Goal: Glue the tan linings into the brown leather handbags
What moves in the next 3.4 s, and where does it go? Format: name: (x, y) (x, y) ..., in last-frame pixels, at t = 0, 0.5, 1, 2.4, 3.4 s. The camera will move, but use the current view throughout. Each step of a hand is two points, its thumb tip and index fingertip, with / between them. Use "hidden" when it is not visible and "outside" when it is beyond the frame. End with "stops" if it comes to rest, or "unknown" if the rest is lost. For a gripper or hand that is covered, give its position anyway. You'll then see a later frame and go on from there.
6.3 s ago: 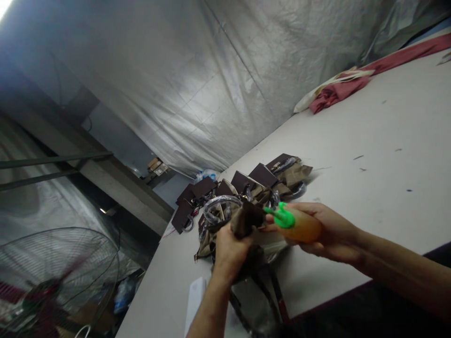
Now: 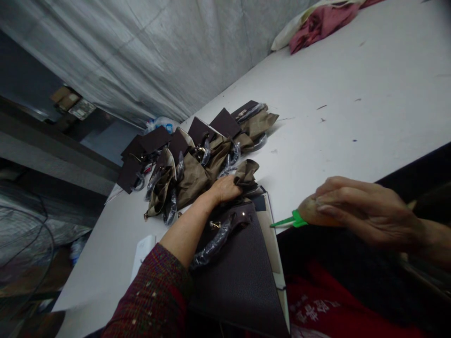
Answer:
amber glue bottle with green nozzle: (317, 212) (318, 233) (324, 246) (341, 190) (332, 179)
brown leather handbag with tan lining: hidden (239, 258) (240, 259) (234, 191) (248, 213)
right hand: (325, 213)/(320, 217) (328, 232)/(319, 236) (332, 241)/(322, 245) (340, 197)/(334, 194) (327, 171)/(328, 176)

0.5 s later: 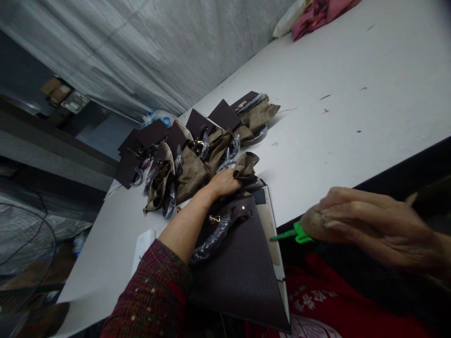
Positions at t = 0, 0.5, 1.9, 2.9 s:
amber glue bottle with green nozzle: (321, 226) (327, 239) (347, 180) (337, 169)
brown leather handbag with tan lining: (238, 252) (239, 252) (233, 183) (248, 206)
left hand: (243, 181)/(244, 181) (246, 180)/(245, 182) (220, 141)/(216, 146) (223, 184)/(235, 173)
right hand: (332, 225)/(322, 228) (336, 233)/(325, 238) (345, 188)/(340, 185) (332, 161)/(332, 167)

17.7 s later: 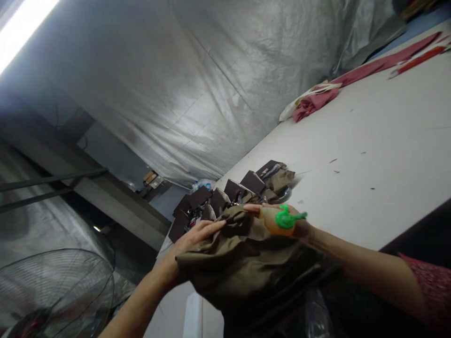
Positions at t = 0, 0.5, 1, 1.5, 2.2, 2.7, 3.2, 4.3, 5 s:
amber glue bottle with green nozzle: (279, 221) (259, 217) (258, 217) (263, 222) (278, 223) (282, 235) (281, 247) (341, 235) (363, 234)
brown leather handbag with tan lining: (257, 277) (252, 269) (264, 272) (269, 280) (269, 279) (267, 276) (263, 278) (243, 277) (252, 280)
left hand: (217, 246)/(225, 224) (272, 267)/(284, 250) (276, 273)/(269, 292) (279, 291)/(269, 314) (253, 264)/(232, 280) (225, 288)/(205, 288) (232, 270)/(219, 243) (220, 232)/(223, 237) (237, 231)/(238, 235)
right hand: (261, 206)/(247, 207) (252, 209)/(239, 203) (248, 203)/(235, 207) (251, 206)/(241, 211) (265, 207)/(253, 211) (267, 217)/(255, 220) (262, 225)/(250, 230) (319, 218)/(308, 221) (340, 218)/(328, 217)

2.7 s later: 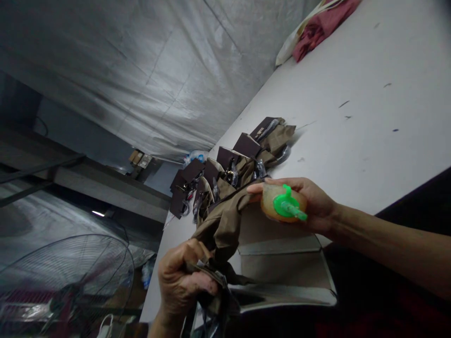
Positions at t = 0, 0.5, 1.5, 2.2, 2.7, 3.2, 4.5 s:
amber glue bottle with green nozzle: (283, 203) (283, 219) (362, 194) (390, 188) (396, 190) (372, 180) (348, 172)
brown leather handbag with tan lining: (266, 255) (262, 257) (239, 252) (250, 255) (273, 258) (287, 253) (288, 249)
left hand: (215, 282)/(193, 279) (224, 255)/(209, 222) (209, 210)/(214, 212) (229, 205)/(231, 208) (267, 198)/(270, 197) (272, 204)/(282, 197) (277, 203)/(289, 194)
right hand: (264, 183)/(250, 189) (259, 196)/(244, 203) (332, 176)/(316, 181) (360, 172)/(343, 173) (367, 172)/(356, 171) (367, 163)/(368, 169) (333, 161)/(347, 167)

